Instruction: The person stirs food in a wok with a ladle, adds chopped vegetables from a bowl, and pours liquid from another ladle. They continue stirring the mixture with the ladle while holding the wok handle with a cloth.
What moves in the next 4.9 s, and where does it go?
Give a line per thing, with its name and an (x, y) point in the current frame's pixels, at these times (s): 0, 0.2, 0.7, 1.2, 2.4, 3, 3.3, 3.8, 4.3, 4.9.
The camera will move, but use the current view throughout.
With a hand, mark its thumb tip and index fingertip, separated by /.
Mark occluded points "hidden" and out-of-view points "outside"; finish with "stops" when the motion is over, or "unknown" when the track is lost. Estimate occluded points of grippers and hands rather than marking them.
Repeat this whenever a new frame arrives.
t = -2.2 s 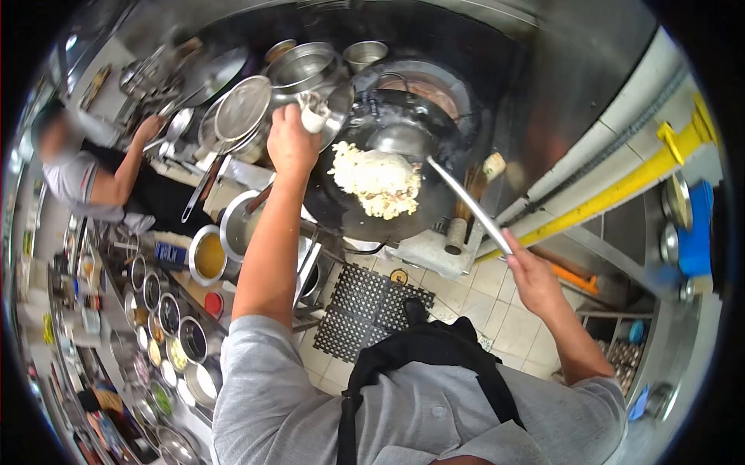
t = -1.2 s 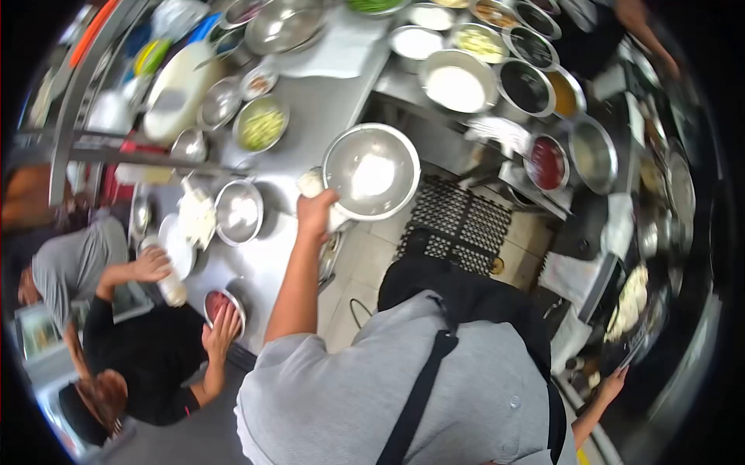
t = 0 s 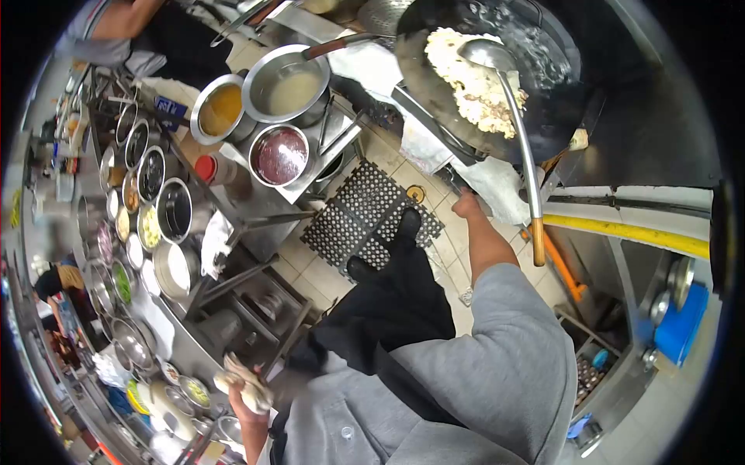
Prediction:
black wok: (489, 72) (489, 72) (489, 72) (492, 72) (521, 40) (522, 41) (511, 45) (513, 43) (516, 45) (525, 43)
long steel ladle with wooden handle: (519, 128) (519, 128) (519, 128) (519, 128) hidden outside (597, 2) hidden hidden outside
white cloth: (246, 385) (266, 310) (397, 187) (440, 144) (489, 69) (484, 62) (500, 72) (472, 76) (470, 89) (490, 71)
left hand: (238, 378)/(245, 364) (260, 303)/(271, 295) (402, 171)/(409, 166) (452, 127)/(458, 142) (496, 59)/(501, 66) (494, 52)/(500, 62) (507, 59)/(519, 69) (481, 66)/(489, 75) (474, 69)/(483, 81) (495, 58)/(499, 64)

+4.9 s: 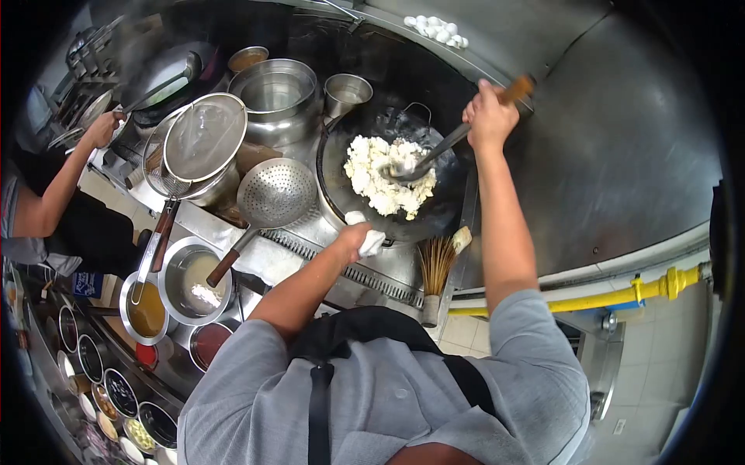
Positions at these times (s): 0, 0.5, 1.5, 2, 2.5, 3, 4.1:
black wok: (393, 174) (392, 170) (393, 172) (393, 172) (386, 210) (396, 197) (392, 173)
long steel ladle with wooden handle: (452, 139) (442, 132) (464, 156) (439, 155) (492, 147) (450, 164) (446, 150)
white cloth: (369, 238) (368, 237) (369, 239) (368, 239) (356, 309) (366, 282) (367, 239)
left hand: (371, 223)/(375, 227) (373, 225)/(376, 228) (373, 225)/(377, 228) (372, 227)/(380, 231) (357, 273)/(366, 275) (368, 265)/(374, 270) (371, 225)/(375, 228)
right hand: (482, 81)/(483, 97) (456, 75)/(463, 88) (482, 106)/(485, 119) (481, 100)/(485, 114) (538, 109)/(541, 123) (479, 122)/(483, 139) (472, 106)/(472, 121)

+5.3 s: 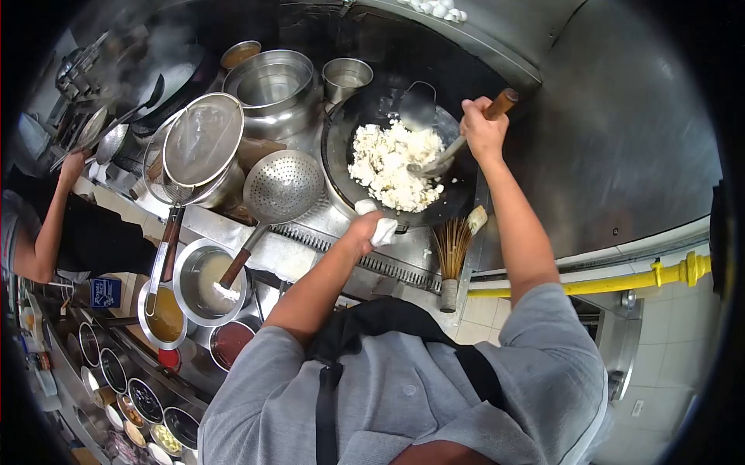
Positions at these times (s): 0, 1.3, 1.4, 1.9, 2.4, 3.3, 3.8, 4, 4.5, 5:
black wok: (399, 157) (388, 156) (382, 163) (384, 163) (392, 162) (404, 171) (403, 173) (401, 170) (401, 161) (398, 162)
long steel ladle with wooden handle: (458, 144) (449, 120) (447, 119) (450, 150) (449, 145) (457, 174) (485, 180) (449, 173) (498, 145) (440, 131)
white cloth: (381, 227) (383, 218) (381, 223) (382, 224) (386, 227) (386, 250) (377, 250) (377, 243) (381, 229) (385, 228)
left hand: (383, 212)/(388, 214) (384, 214)/(384, 216) (380, 215)/(381, 218) (382, 216)/(382, 221) (389, 212)/(394, 215) (391, 236)/(398, 239) (380, 231)/(390, 235) (383, 229)/(391, 235) (382, 214)/(389, 217) (387, 214)/(391, 217)
right hand: (464, 101)/(469, 116) (464, 72)/(459, 69) (467, 73)/(463, 71) (490, 94)/(483, 90) (500, 96)/(490, 93) (477, 131)/(481, 147) (511, 109)/(520, 131) (476, 121)/(480, 137) (565, 104)/(561, 121) (457, 64)/(464, 76)

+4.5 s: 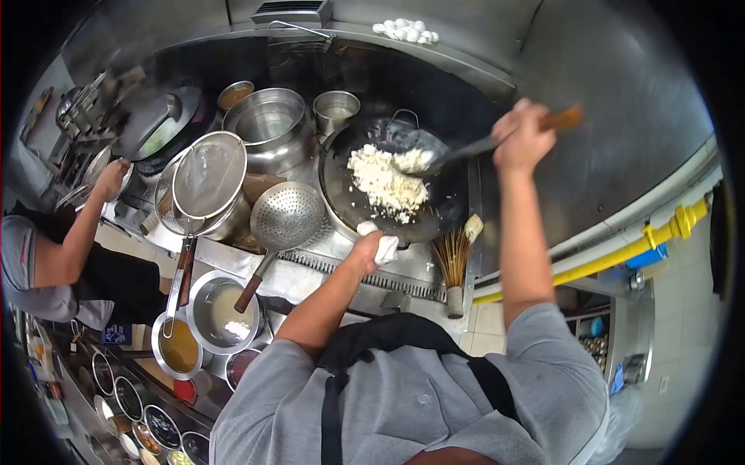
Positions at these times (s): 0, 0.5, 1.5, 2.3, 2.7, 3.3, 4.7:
long steel ladle with wooden handle: (471, 149) (422, 147) (433, 157) (439, 134) (420, 141) (415, 146) (460, 149)
left hand: (381, 232)/(388, 234) (385, 231)/(390, 234) (386, 230)/(392, 232) (387, 230)/(391, 231) (387, 231)/(390, 233) (388, 232)/(391, 233) (394, 235)/(401, 241)
right hand: (524, 101)/(523, 117) (428, 84)/(436, 94) (434, 92)/(441, 101) (455, 81)/(461, 91) (434, 96)/(437, 105) (430, 96)/(435, 103) (476, 98)/(482, 108)

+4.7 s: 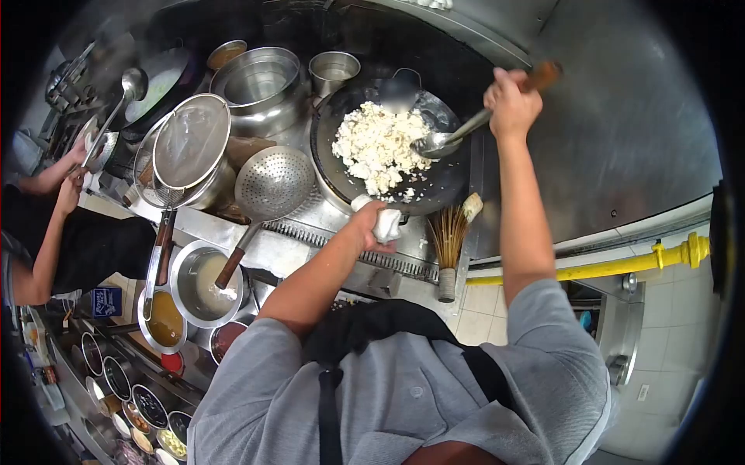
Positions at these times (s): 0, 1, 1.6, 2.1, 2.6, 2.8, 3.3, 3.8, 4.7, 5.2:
black wok: (390, 149) (390, 172) (384, 174) (389, 153) (386, 167) (385, 154) (370, 217) (384, 244) (375, 248) (374, 245)
long steel ladle with wooden handle: (471, 124) (457, 145) (452, 172) (433, 155) (458, 126) (449, 126) (438, 217) (456, 238) (417, 244) (411, 208)
white cloth: (383, 222) (365, 265) (364, 250) (366, 224) (358, 268) (362, 224) (348, 312) (354, 320) stops
left hand: (388, 210)/(396, 218) (364, 246)/(372, 248) (365, 234)/(373, 238) (366, 208)/(373, 213) (361, 237)/(367, 240) (366, 208)/(369, 210) (347, 300)/(353, 300) (354, 307)/(362, 307) (363, 308)/(369, 307) (360, 305)/(365, 304)
right hand: (495, 70)/(500, 83) (499, 113)/(505, 130) (492, 124)/(501, 142) (467, 117)/(470, 131) (512, 86)/(518, 104) (513, 83)/(517, 103) (476, 138)/(489, 162) (494, 172)/(497, 191) (432, 150)/(436, 163) (439, 141)/(439, 150)

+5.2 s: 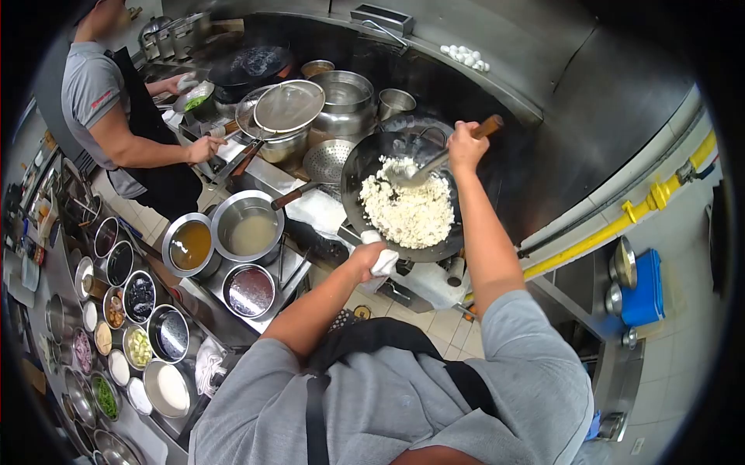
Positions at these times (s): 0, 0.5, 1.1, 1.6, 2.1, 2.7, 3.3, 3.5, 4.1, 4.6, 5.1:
long steel ladle with wooden handle: (438, 162) (478, 180) (457, 177) (430, 166) (452, 149) (476, 186) (465, 163) (449, 166) (443, 185) (455, 173) (444, 170)
right hand: (458, 121)/(458, 127) (494, 126)/(501, 137) (473, 120)/(477, 132) (450, 127)/(453, 137) (465, 106)/(469, 118) (483, 132)/(492, 144) (481, 106)/(483, 121) (459, 113)/(460, 125) (458, 144)/(459, 154) (477, 134)/(480, 147) (453, 114)/(456, 123)

